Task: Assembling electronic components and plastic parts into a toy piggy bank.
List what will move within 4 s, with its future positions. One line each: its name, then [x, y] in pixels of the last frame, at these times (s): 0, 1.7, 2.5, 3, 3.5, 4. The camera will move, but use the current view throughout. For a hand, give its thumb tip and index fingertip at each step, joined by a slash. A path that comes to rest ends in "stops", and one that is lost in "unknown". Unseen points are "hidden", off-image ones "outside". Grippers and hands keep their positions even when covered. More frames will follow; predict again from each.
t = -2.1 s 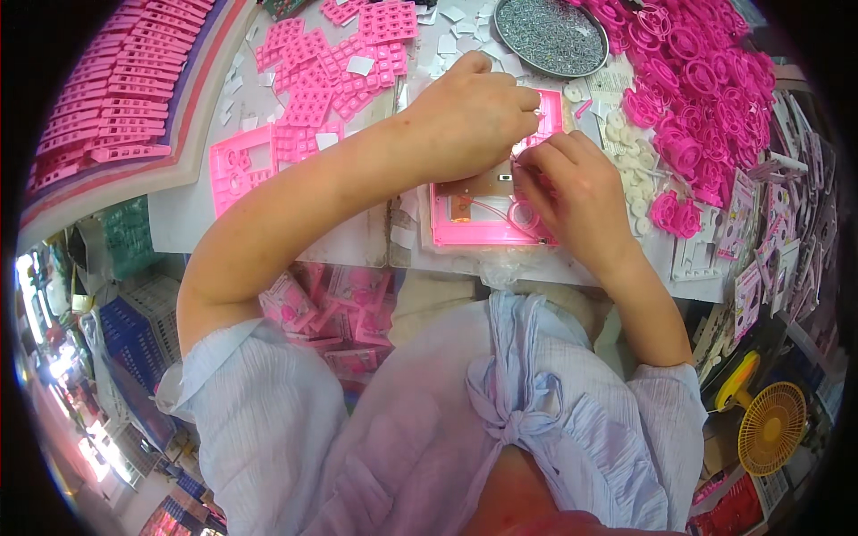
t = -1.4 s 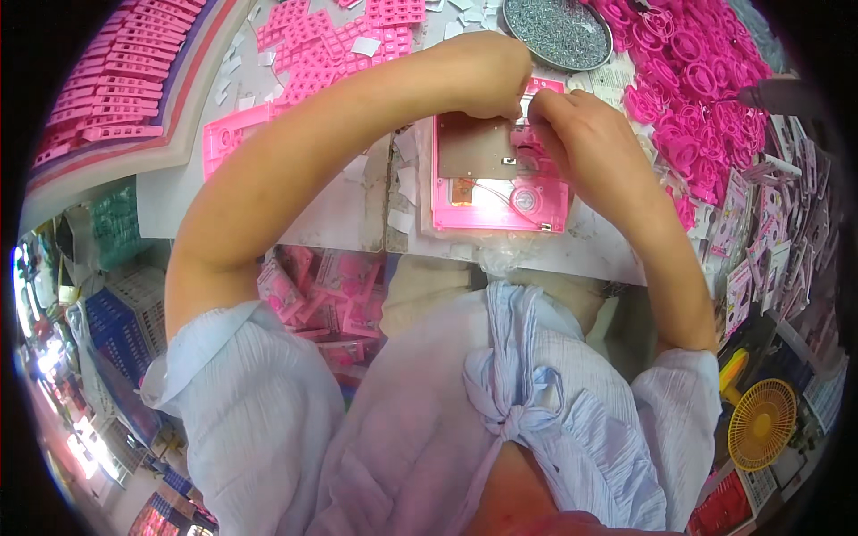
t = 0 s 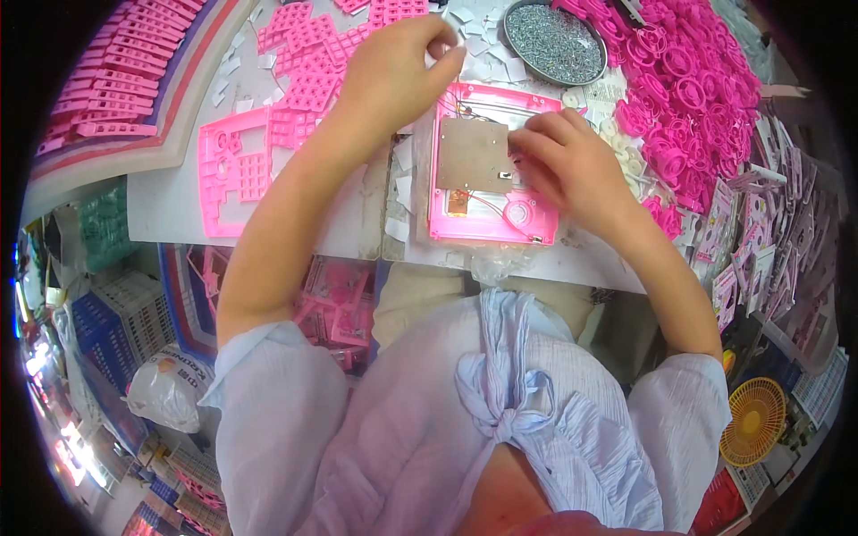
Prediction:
black and grey feeder mechanism: hidden outside [500, 159] [505, 160] [506, 160] [505, 170]
left hand: [465, 63]/[452, 47] [496, 145]/[502, 134] [463, 128]/[466, 119] [471, 132]/[476, 123] [486, 141]/[490, 131] [474, 150]/[489, 139]
right hand: [529, 166]/[517, 141] outside [540, 139]/[540, 136] [526, 175]/[523, 96] [541, 185]/[525, 123] [539, 189]/[522, 138]

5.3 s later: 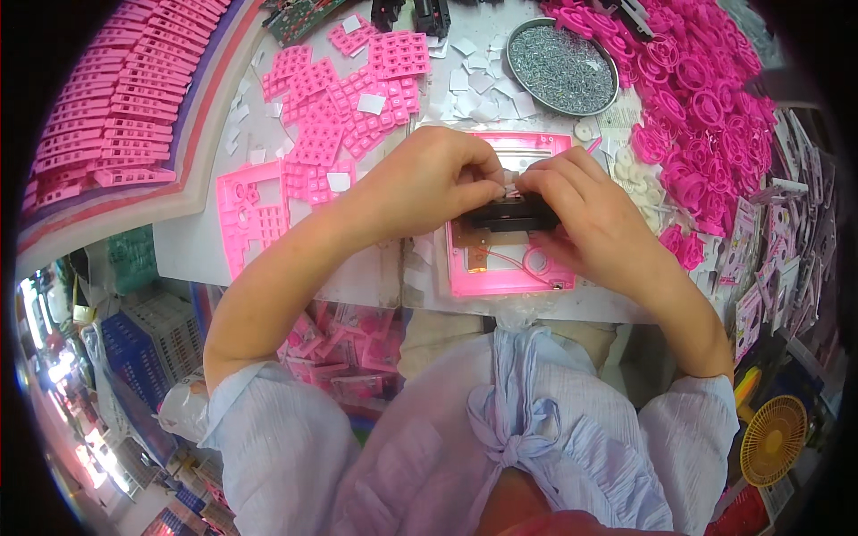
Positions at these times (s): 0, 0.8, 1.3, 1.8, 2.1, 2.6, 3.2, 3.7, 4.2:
black and grey feeder mechanism: [511, 212] [510, 213] [503, 214] [528, 210] stops
grey electric screwdriver: hidden hidden [760, 75] [737, 68] [726, 65] [764, 199] [757, 240] [737, 219] [726, 220]
left hand: [490, 190]/[488, 185] [506, 185]/[494, 178] [505, 185]/[501, 173] [550, 72]/[542, 68] [573, 75]/[560, 71] [563, 150]/[563, 142] [525, 214]/[524, 180] [509, 237]/[506, 189] [509, 234]/[506, 192]

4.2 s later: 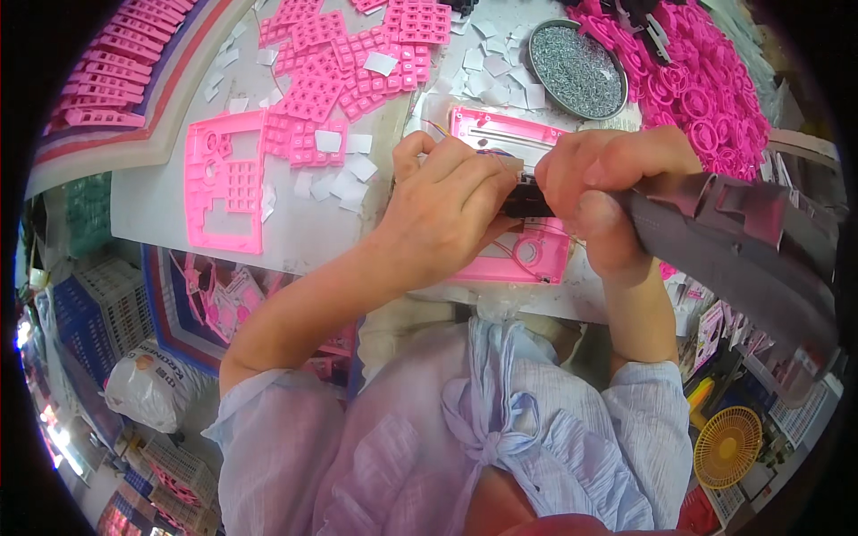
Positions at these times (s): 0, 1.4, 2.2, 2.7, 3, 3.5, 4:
black and grey feeder mechanism: [523, 198] [509, 133] [557, 140] [557, 140] [557, 140] [557, 140] [538, 124]
grey electric screwdriver: [717, 239] [809, 142] [751, 105] [779, 253] [772, 248] [766, 221] [707, 107]
left hand: [504, 221]/[513, 177] [497, 205]/[498, 138] [584, 68]/[572, 60] [568, 179]/[577, 173] [559, 191]/[563, 187] [550, 166]/[557, 151] [528, 157]/[536, 130]
right hand: [563, 195]/[597, 157] [547, 167]/[553, 137] [724, 77]/[727, 52] [796, 265]/[808, 215] [772, 254]/[777, 198] [742, 197]/[752, 153] [589, 82]/[603, 80]

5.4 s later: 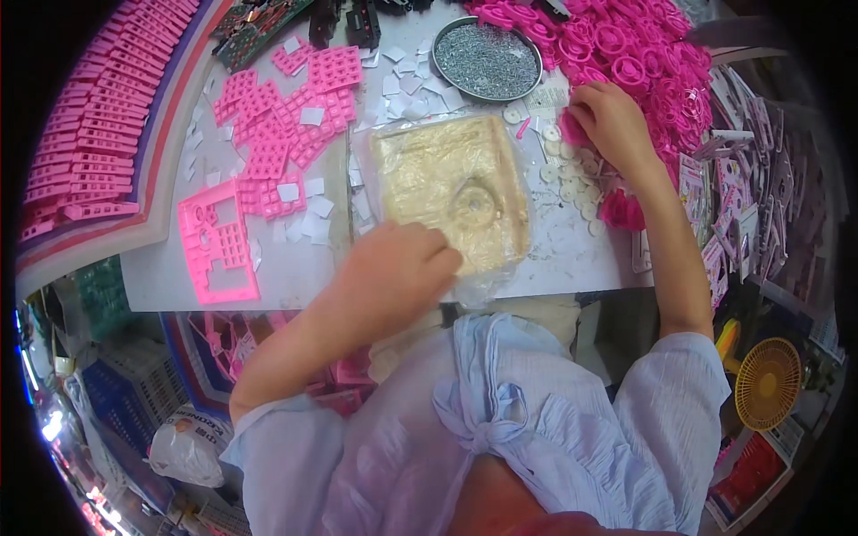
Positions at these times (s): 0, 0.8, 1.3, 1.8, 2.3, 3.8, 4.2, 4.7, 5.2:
grey electric screwdriver: [744, 33] [744, 33] [695, 26] [709, 55] [757, 110] hidden hidden hidden hidden
magenta plastic knob: [572, 126] [473, 206] [476, 207] [476, 207] [476, 207] hidden hidden hidden hidden
stack of pink panels: hidden hidden hidden hidden outside [207, 345] [130, 133] [136, 154] [143, 150]
left hand: [439, 282]/[445, 262] [443, 265]/[456, 218] [212, 40]/[199, 51] unknown
right hand: [574, 107]/[580, 101] [562, 152]/[569, 125] [665, 23]/[654, 1] [675, 48]/[677, 25] [698, 96]/[709, 80] [229, 261]/[195, 154] [136, 97]/[143, 102] [150, 99]/[190, 59] [370, 226]/[347, 180]

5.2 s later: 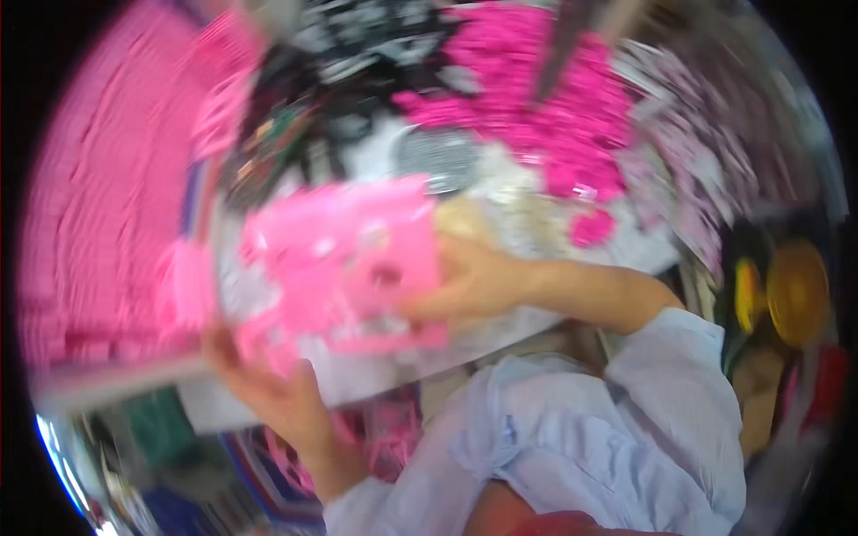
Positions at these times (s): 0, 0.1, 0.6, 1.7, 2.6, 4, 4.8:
pink piggy bank door panel: [346, 265] [419, 293] [430, 235] [501, 222] [498, 244] [483, 265] [480, 273]
Hello Kitty faceplate: hidden hidden [696, 232] [466, 277] [461, 294] [460, 301] [461, 304]
left hand: [319, 348]/[246, 318] [371, 323]/[312, 279] [408, 283]/[385, 244] [440, 294]/[395, 260] [466, 310]/[387, 266] [466, 314]/[390, 276] [468, 321]/[393, 284]
right hand: [392, 313]/[369, 287] [460, 327]/[437, 295] [693, 228]/[698, 206] [529, 261]/[505, 241] [522, 293]/[498, 248] [522, 291]/[488, 265] [510, 331]/[481, 271]

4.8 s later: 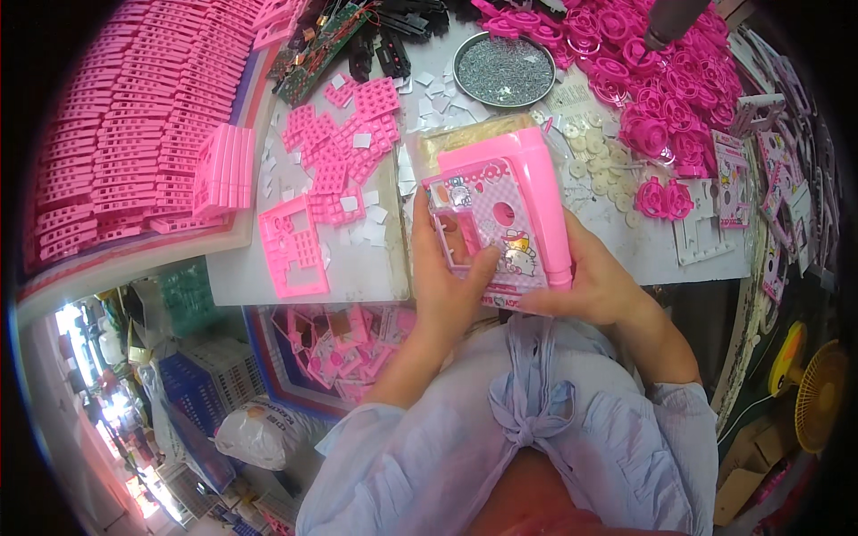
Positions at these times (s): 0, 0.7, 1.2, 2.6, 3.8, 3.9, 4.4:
pink piggy bank door panel: [516, 201] [483, 191] [479, 186] [460, 157] [490, 185] [489, 184] [476, 177]
Hello Kitty faceplate: [485, 230] [491, 210] [468, 209] [474, 180] hidden hidden hidden
small white plastic disc: hidden hidden hidden hidden hidden [577, 164] [534, 233]
left hand: [492, 251]/[420, 192] [411, 167]/[424, 156] [386, 162]/[413, 155] [383, 154]/[395, 135] [500, 256]/[509, 208] [503, 246]/[510, 205] [526, 243]/[524, 246]
right hand: [528, 278]/[516, 200] [555, 278]/[552, 206] [542, 300]/[533, 206] [546, 197]/[530, 185] [586, 177]/[583, 158] [583, 178]/[581, 161] [539, 245]/[529, 215]

